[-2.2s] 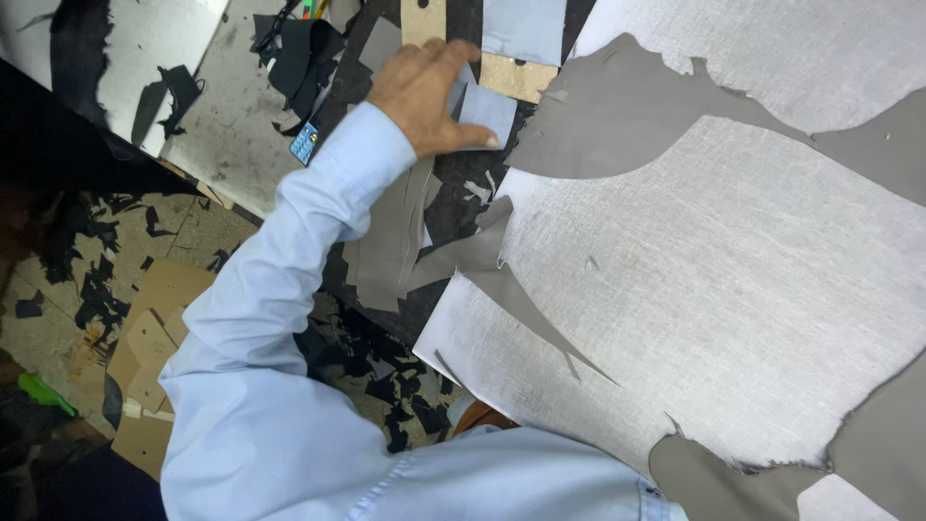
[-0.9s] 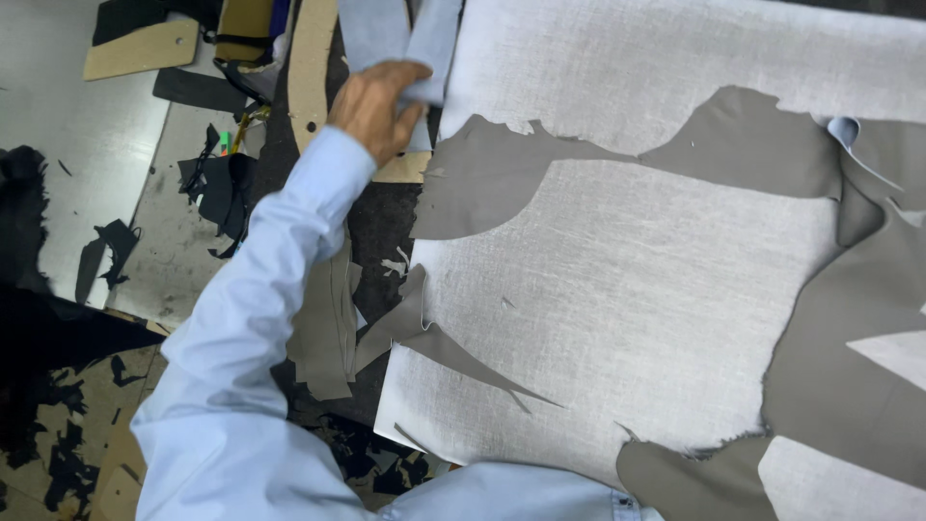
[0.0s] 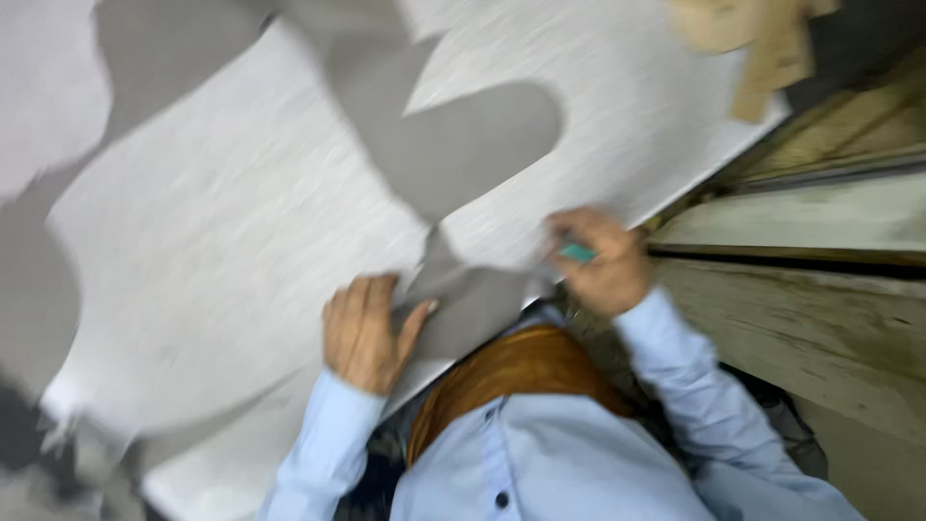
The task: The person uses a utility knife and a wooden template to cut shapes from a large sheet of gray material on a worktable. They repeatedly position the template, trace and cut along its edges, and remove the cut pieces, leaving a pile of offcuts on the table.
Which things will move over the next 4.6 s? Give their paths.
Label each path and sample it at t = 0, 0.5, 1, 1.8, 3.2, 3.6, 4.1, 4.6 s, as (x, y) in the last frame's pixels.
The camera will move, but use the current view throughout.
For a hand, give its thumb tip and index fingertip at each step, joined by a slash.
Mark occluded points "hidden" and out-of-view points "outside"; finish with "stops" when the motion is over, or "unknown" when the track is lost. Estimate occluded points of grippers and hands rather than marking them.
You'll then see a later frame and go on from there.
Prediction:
teal utility knife: (574, 252) (496, 357) (611, 266) (602, 282) (698, 168) (684, 111) (687, 103) (565, 335)
plain rectangular template: hidden (726, 49) (726, 49) (726, 49) (726, 49) (726, 49) (707, 94) (528, 347)
long template with writing and a hole: (764, 61) (764, 61) (764, 61) (764, 61) (724, 103) (733, 69) (716, 124) (702, 171)
large irregular gray sheet: (398, 130) (346, 206) (365, 235) (372, 252) (378, 213) (383, 220) (381, 239) (396, 269)
left hand: (421, 318)/(389, 295) (423, 297)/(392, 271) (472, 330)/(421, 301) (376, 296)/(372, 292) (587, 315)/(515, 267) (587, 298)/(518, 250) (524, 345)/(448, 312) (471, 401)/(451, 386)
right hand: (558, 254)/(562, 225) (509, 355)/(505, 338) (595, 264)/(599, 238) (584, 279)/(595, 270) (676, 175)/(716, 143) (664, 118)/(710, 81) (663, 126)/(685, 83) (576, 335)/(531, 286)

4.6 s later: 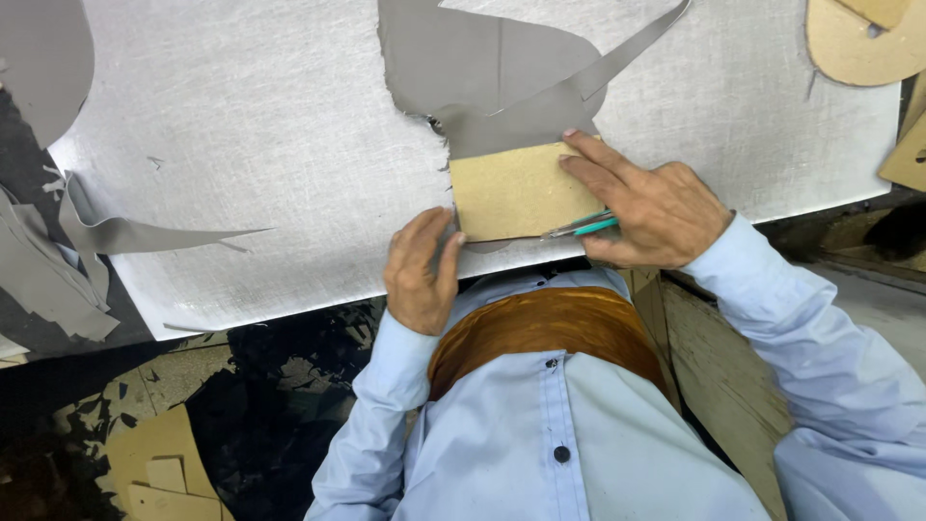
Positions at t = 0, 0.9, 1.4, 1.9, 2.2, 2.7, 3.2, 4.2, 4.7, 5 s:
teal utility knife: (583, 227) (624, 197) (520, 19) outside (657, 53) (446, 146) (483, 135) (558, 111) (555, 240) (533, 241)
plain rectangular template: (527, 190) (522, 171) (496, 164) (498, 158) (493, 154) (477, 176) (477, 158) (506, 137) (529, 139) (578, 137)
large irregular gray sheet: (449, 43) (449, 43) (398, 54) (422, 34) stops
left hand: (454, 237)/(442, 211) (493, 245)/(482, 219) (566, 265)/(529, 188) (574, 271)/(532, 184) (572, 268)/(526, 181) (570, 271)/(525, 183) (565, 270)/(521, 182) (507, 177)/(540, 117) (494, 157)/(553, 107) (561, 133)/(622, 93)
right hand: (595, 235)/(582, 155) (613, 162)/(614, 133) (529, 56)/(548, 33) outside (657, 59)/(666, 55) (487, 141)/(470, 128) (499, 131)/(470, 112) (584, 159)/(578, 129) (551, 240)/(559, 218) (457, 185)/(458, 179)

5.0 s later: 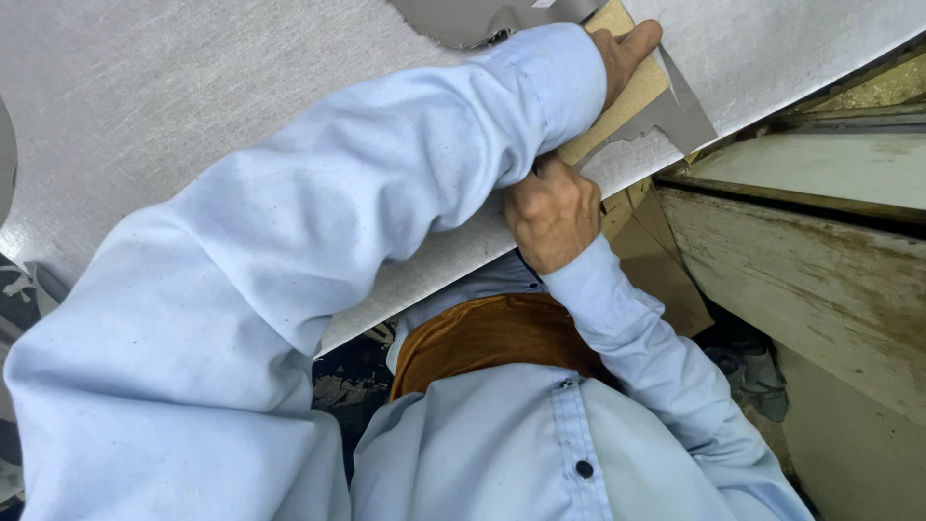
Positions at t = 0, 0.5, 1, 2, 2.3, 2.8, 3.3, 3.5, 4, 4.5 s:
teal utility knife: (631, 223) (592, 233) (632, 141) (700, 130) (653, 143) (620, 218) (517, 131) (491, 104) (473, 90) (598, 29)
plain rectangular template: (615, 94) (599, 99) (579, 91) (486, 173) (396, 246) (404, 241) stops
large irregular gray sheet: (456, 17) (456, 17) (456, 17) (456, 17) (456, 17) (456, 17) outside outside outside outside
gray rectangular piece: hidden hidden hidden (561, 122) (549, 146) (526, 254) (310, 250) (239, 251) hidden hidden
left hand: (592, 94)/(652, 34) (553, 134)/(620, 47) (528, 157)/(590, 49) (504, 235)/(504, 172) (445, 286)/(425, 242) (537, 302)/(524, 232) (272, 257)/(304, 252) (194, 250)/(168, 169) unknown
right hand: (518, 182)/(519, 176) (604, 246)/(598, 223) (546, 199)/(529, 188) (671, 131)/(685, 96) (628, 151)/(650, 115) (582, 235)/(570, 208) (473, 160)/(460, 145) (475, 108)/(460, 75) (453, 101)/(450, 54) (556, 39)/outside

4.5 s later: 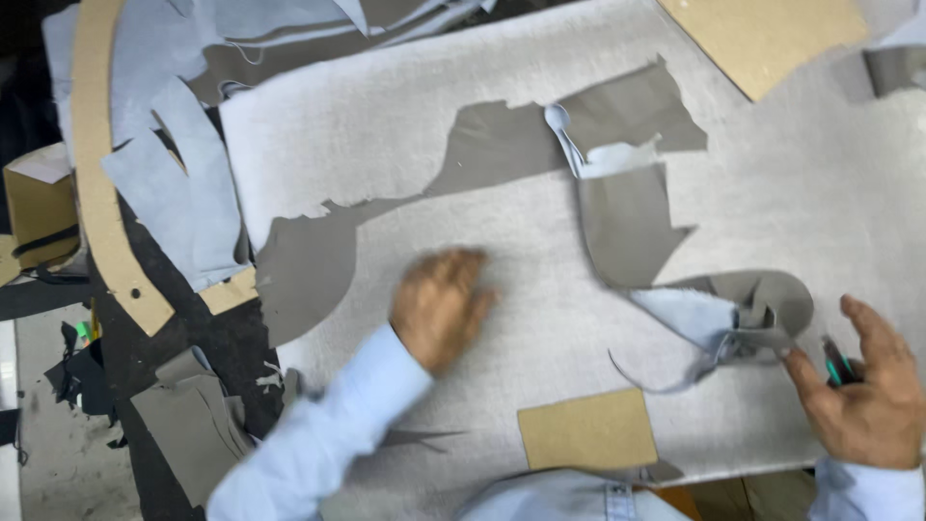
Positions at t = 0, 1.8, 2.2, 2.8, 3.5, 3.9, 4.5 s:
teal utility knife: (838, 366) outside outside (807, 467) outside outside (785, 425)
plain rectangular template: (586, 433) outside hidden hidden hidden hidden hidden
long template with writing and a hole: outside outside outside outside outside outside (733, 393)
large irregular gray sheet: (629, 224) (629, 224) (629, 224) (629, 224) (629, 224) (607, 298) (598, 270)
right hand: (795, 358)/(841, 315) outside outside (777, 441)/(799, 424) outside outside (764, 406)/(769, 373)

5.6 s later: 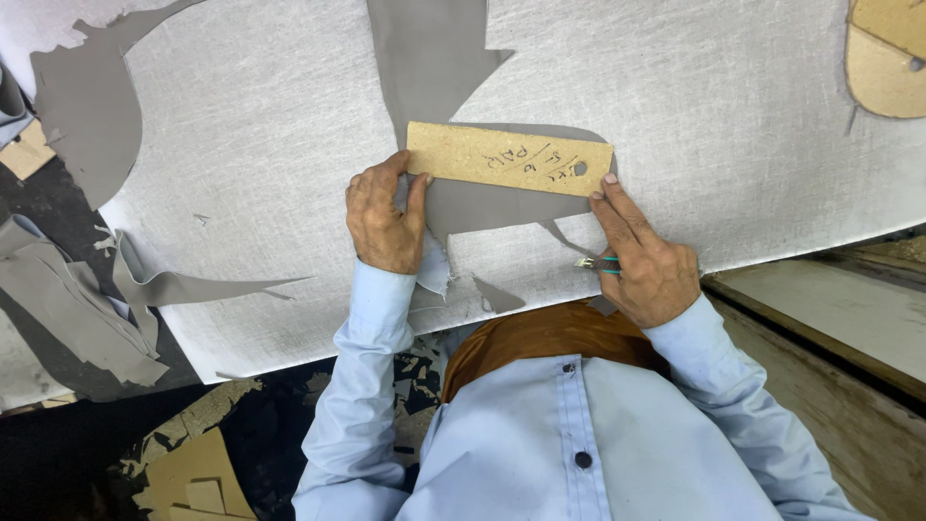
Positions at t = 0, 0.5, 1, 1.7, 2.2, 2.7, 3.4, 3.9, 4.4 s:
teal utility knife: (600, 263) (652, 202) (389, 111) (671, 145) (600, 124) (510, 236) (516, 254) (520, 267) (536, 285)
long template with writing and a hole: (509, 159) (504, 164) (489, 140) (493, 150) (484, 141) (490, 156) (509, 142) (502, 149) (511, 149)
left hand: (425, 179)/(406, 158) (492, 210)/(459, 170) (546, 280)/(512, 176) (548, 276)/(517, 163) (519, 274)/(537, 154) (466, 156)/(513, 146) (508, 138)/(547, 132) (483, 142)/(538, 134) (490, 145)/(539, 134)
right hand: (618, 253)/(597, 201) (648, 214)/(657, 174) (434, 124)/(410, 99) (688, 163)/(682, 145) (596, 170)/(604, 140) (508, 255)/(519, 232) (363, 202)/(368, 189) (513, 261)/(519, 247) (528, 279)/(536, 265)

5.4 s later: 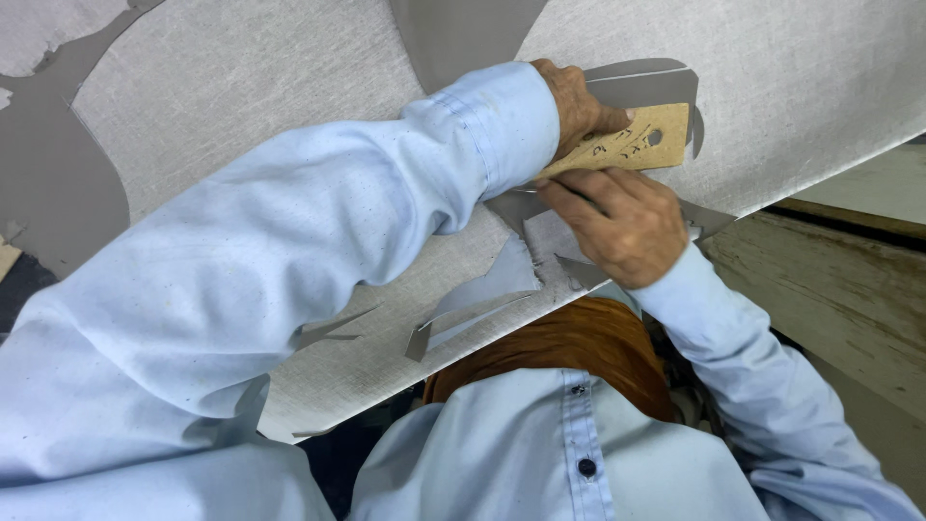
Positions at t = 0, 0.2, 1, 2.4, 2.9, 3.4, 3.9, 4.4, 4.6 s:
teal utility knife: (567, 191) (612, 191) (799, 192) (638, 244) (771, 121) (422, 164) (488, 208) (563, 226) (571, 218)
long template with writing and a hole: (600, 146) (608, 139) (535, 154) (548, 246) (633, 92) stops
long gray rectangular piece: hidden hidden (559, 106) (434, 207) (396, 257) (376, 260) (377, 241) (398, 269) (301, 348)
left hand: (559, 155)/(626, 123) (555, 144)/(626, 115) (548, 170)/(603, 139) (360, 283)/(292, 275) (343, 342)/(289, 340) (417, 226)/(408, 171) (424, 219)/(410, 155) (391, 267)/(358, 249) (293, 367)/(259, 366)
right hand: (561, 196)/(546, 183) (505, 197)/(490, 183) (787, 188)/(797, 178) (621, 282)/(637, 229) (730, 146)/(756, 111) (451, 192)/(442, 164) (502, 220)/(494, 197) (540, 238)/(555, 218) (540, 232)/(550, 217)

